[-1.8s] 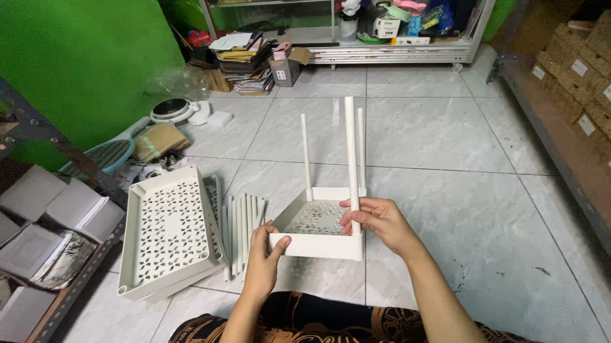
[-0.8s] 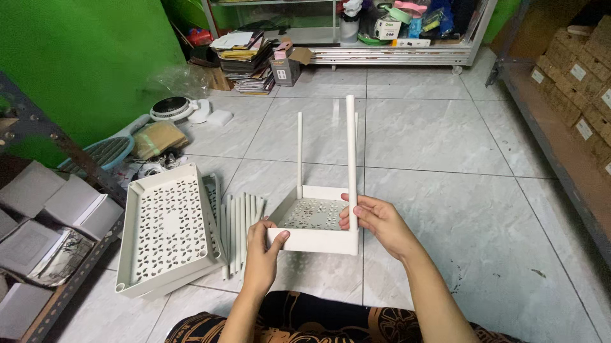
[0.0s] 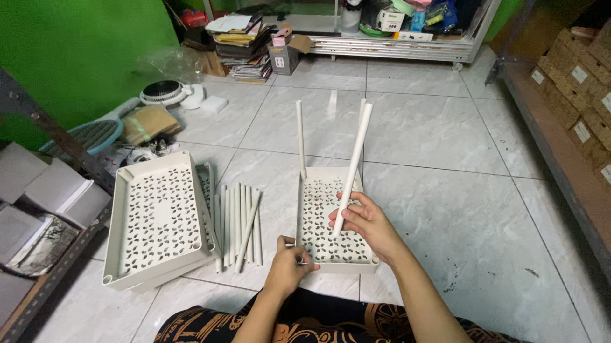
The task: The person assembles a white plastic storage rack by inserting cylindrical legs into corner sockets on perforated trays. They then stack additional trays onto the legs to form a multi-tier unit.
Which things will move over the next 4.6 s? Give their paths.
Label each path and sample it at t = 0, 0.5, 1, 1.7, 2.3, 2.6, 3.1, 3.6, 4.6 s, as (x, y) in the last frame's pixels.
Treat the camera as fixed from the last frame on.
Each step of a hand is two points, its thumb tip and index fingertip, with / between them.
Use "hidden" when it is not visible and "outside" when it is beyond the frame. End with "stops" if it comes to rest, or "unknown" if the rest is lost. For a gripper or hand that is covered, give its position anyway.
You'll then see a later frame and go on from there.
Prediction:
white cylindrical rack leg: (353, 170) (301, 193) (245, 213) (250, 217) hidden hidden hidden hidden hidden
white cylindrical rack leg: (361, 135) (363, 140) (363, 140) (363, 140) (363, 140) (369, 137) (386, 150) (407, 167) (430, 207)
white cylindrical rack leg: (301, 136) (303, 139) (303, 139) (303, 139) (303, 139) (307, 138) (326, 135) (351, 138) (391, 154)
left hand: (317, 268)/(306, 263) (297, 258)/(293, 251) (243, 247)/(240, 239) (246, 245)/(238, 239) (284, 244)/(283, 228) (311, 269)/(319, 252) (300, 267)/(315, 259) (320, 278)/(316, 266) (332, 265)/(333, 255)
right hand: (343, 210)/(336, 199) (300, 230)/(298, 221) (247, 241)/(252, 234) (252, 245)/(251, 234) (309, 245)/(306, 237) (362, 247)/(359, 238) (340, 263)/(336, 257) (337, 266)/(338, 258) (360, 254)/(356, 251)

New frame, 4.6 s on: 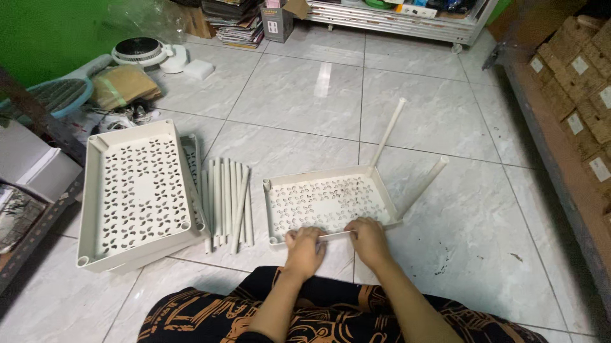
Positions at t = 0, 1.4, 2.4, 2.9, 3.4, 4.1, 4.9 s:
white perforated plastic tray: (328, 205) (332, 203) (324, 193) (332, 191) (339, 194) (341, 194) (336, 189)
white cylindrical rack leg: (422, 189) (418, 158) (359, 154) (342, 149) (356, 145) stops
white cylindrical rack leg: (388, 132) (401, 135) (413, 132) (409, 121) (424, 126) (424, 130) (425, 138)
left hand: (323, 245)/(325, 235) (317, 220)/(313, 215) (361, 242)/(341, 218) (359, 247)/(340, 208) (354, 240)/(339, 216) (350, 241)/(337, 217) (348, 243)/(336, 222)
right hand: (351, 234)/(348, 231) (414, 190)/(404, 184) (360, 187)/(350, 189) (340, 165)/(330, 191) (335, 160)/(329, 178) (320, 182)/(332, 174) (328, 199)/(334, 179)

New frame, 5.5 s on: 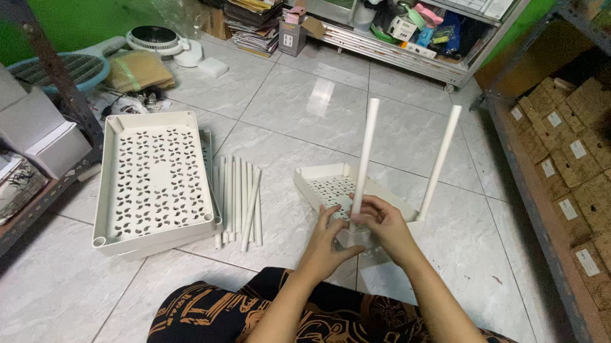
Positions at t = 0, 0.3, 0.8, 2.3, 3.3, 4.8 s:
white perforated plastic tray: (351, 202) (352, 201) (340, 203) (334, 207) (334, 207) (342, 209)
white cylindrical rack leg: (363, 167) (376, 170) (369, 175) (249, 197) (262, 201) hidden
white cylindrical rack leg: (439, 162) (447, 171) (439, 201) (420, 222) stops
left hand: (362, 252)/(352, 227) (363, 254)/(355, 223) (343, 260)/(336, 241) (250, 215)/(247, 206) (257, 220)/(252, 206) (356, 262)/(364, 249)
right hand: (354, 217)/(351, 200) (355, 221)/(353, 209) (356, 217)/(352, 199) (243, 234)/(255, 211) (259, 234)/(265, 208) (406, 233)/(424, 229)

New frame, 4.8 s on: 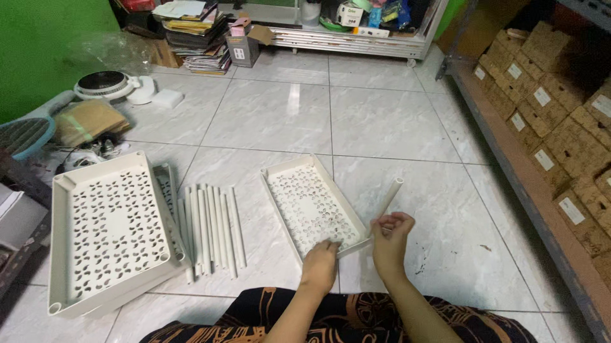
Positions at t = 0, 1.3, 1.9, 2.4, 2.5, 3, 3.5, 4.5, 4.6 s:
white perforated plastic tray: (310, 210) (285, 213) (296, 214) (300, 208) (303, 208) (299, 206) (295, 212) (298, 208) (299, 208)
white cylindrical rack leg: (385, 207) (310, 173) (292, 170) (269, 168) (267, 171) (273, 163) (292, 173) (295, 178) (297, 182)
left hand: (332, 259)/(339, 245) (313, 245)/(299, 243) (308, 245)/(296, 243) (305, 243)/(295, 242) (307, 245)/(296, 244) (304, 241)/(294, 241) (308, 249)/(296, 246) (324, 262)/(317, 256) (325, 261)/(320, 256)
right hand: (374, 220)/(391, 212) (313, 188)/(302, 197) (307, 173)/(300, 205) (293, 184)/(283, 202) (288, 183)/(285, 208) (282, 194)/(290, 198) (304, 184)/(294, 206) (304, 202)/(296, 202) (306, 205)/(298, 204)

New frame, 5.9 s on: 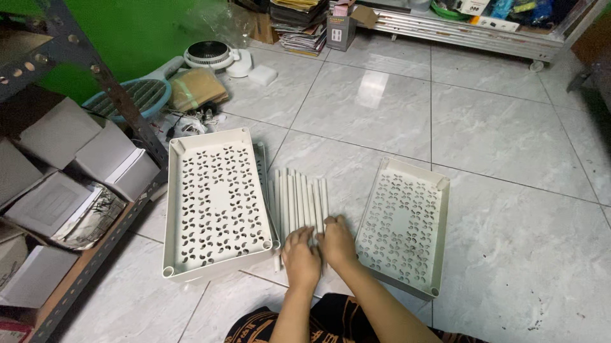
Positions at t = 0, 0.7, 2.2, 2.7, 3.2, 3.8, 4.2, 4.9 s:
white perforated plastic tray: (402, 224) (402, 224) (249, 179) (199, 200) (207, 197) (215, 190) (212, 191) (210, 197)
left hand: (314, 247)/(311, 227) (348, 251)/(349, 230) (205, 250)/(203, 219) (157, 270)/(148, 238) (140, 260)/(161, 234) (158, 245)/(177, 228) (150, 247)/(174, 232) (143, 252)/(167, 238)
right hand: (320, 237)/(327, 225) (384, 237)/(390, 216) (317, 205)/(316, 181) (265, 212)/(260, 195) (272, 207)/(267, 204) (274, 198)/(260, 204) (267, 197)/(256, 205) (266, 203)/(257, 207)

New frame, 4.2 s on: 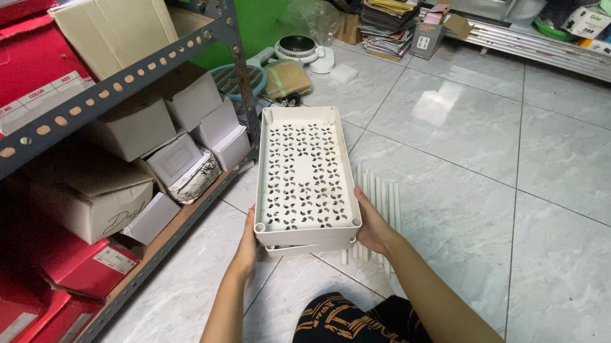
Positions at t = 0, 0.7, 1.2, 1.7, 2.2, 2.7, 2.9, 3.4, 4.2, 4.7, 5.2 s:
white perforated plastic tray: (305, 171) (305, 177) (330, 158) (434, 147) (537, 198) (498, 225) (508, 225) (610, 238) outside outside outside
stack of white perforated trays: (305, 189) (305, 193) (328, 177) (420, 166) (513, 212) (480, 236) (487, 235) stops
left hand: (249, 211)/(261, 203) (245, 214)/(256, 207) (263, 205)/(271, 186) (355, 201)/(353, 175) (458, 224)/(448, 208) (434, 240)/(431, 228) (442, 242)/(434, 221) (532, 272)/(537, 232) (551, 322)/(560, 284) (573, 331)/(588, 292) (510, 265)/(519, 242)
right hand: (358, 187)/(338, 193) (361, 191)/(341, 195) (401, 181)/(369, 182) (534, 191)/(473, 182) outside/(570, 239) (573, 280)/(523, 267) (577, 277)/(546, 265) outside outside outside (576, 285)/(595, 259)

